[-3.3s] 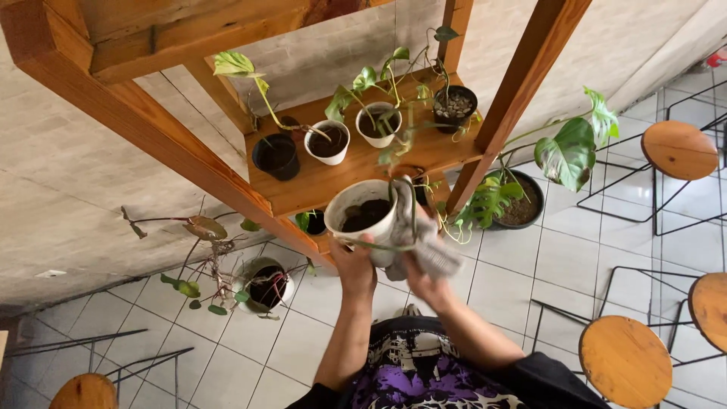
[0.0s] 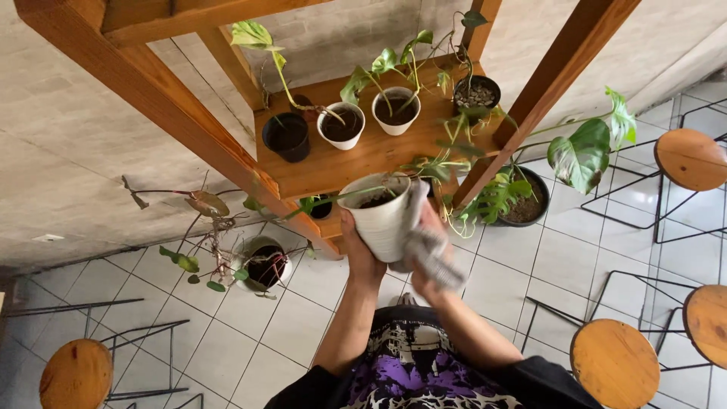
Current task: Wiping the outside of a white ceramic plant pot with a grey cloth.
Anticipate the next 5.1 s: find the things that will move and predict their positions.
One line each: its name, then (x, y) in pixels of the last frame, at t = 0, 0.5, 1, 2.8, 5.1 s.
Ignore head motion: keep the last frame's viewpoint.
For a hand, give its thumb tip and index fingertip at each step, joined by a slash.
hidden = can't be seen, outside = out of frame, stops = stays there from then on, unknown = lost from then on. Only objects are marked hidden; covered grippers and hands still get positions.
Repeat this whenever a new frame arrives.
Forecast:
grey cloth: (427, 244) (428, 242) (430, 235) (394, 260) (397, 263)
left hand: (336, 208)/(362, 190) (333, 208)/(354, 190) (329, 210)/(350, 191) (360, 197)/(345, 185) (335, 212)/(358, 191)
right hand: (416, 205)/(417, 194) (426, 222)/(413, 195) (410, 241)/(414, 209) (387, 279)/(381, 247) (384, 288)/(376, 255)

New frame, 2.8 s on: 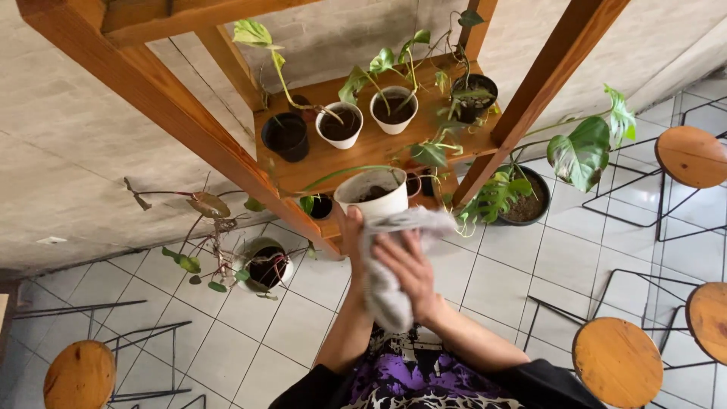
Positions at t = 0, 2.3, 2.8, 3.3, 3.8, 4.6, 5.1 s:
white ceramic pot with trailing plant: (374, 204) (368, 208) (376, 204) (386, 207) (397, 203) (403, 193) (391, 175)
grey cloth: (392, 259) (395, 262) (412, 254) (424, 248) (457, 235) (454, 219) (418, 220)
left hand: (358, 196)/(344, 184) (333, 211)/(356, 190) (368, 215)/(384, 198) (361, 204)/(375, 188) (395, 212)/(382, 193) (392, 187)/(392, 175) (380, 185)/(391, 176)
right hand: (385, 277)/(379, 246) (382, 287)/(374, 253) (395, 270)/(399, 230) (407, 251)/(408, 216) (435, 232)/(437, 199) (444, 233)/(439, 196) (412, 245)/(404, 207)

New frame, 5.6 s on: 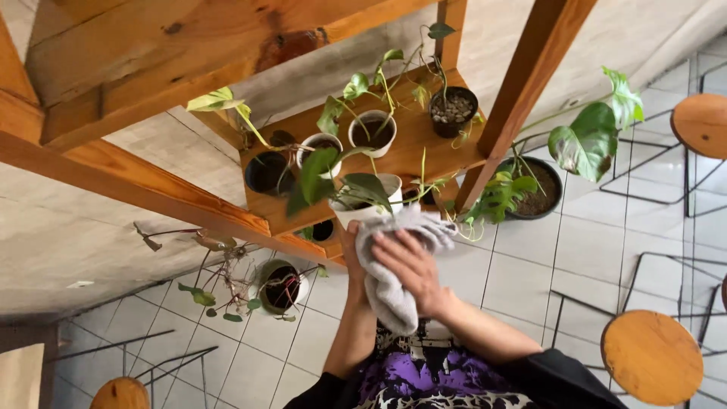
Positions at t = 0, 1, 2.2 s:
white ceramic pot with trailing plant: (368, 207) (371, 218) (369, 227)
grey cloth: (395, 259) (394, 284) (413, 257)
left hand: (358, 210)/(360, 194) (354, 230)/(374, 220) (355, 238)/(357, 228)
right hand: (381, 287)/(376, 248) (385, 305)/(378, 268) (384, 257)/(394, 221)

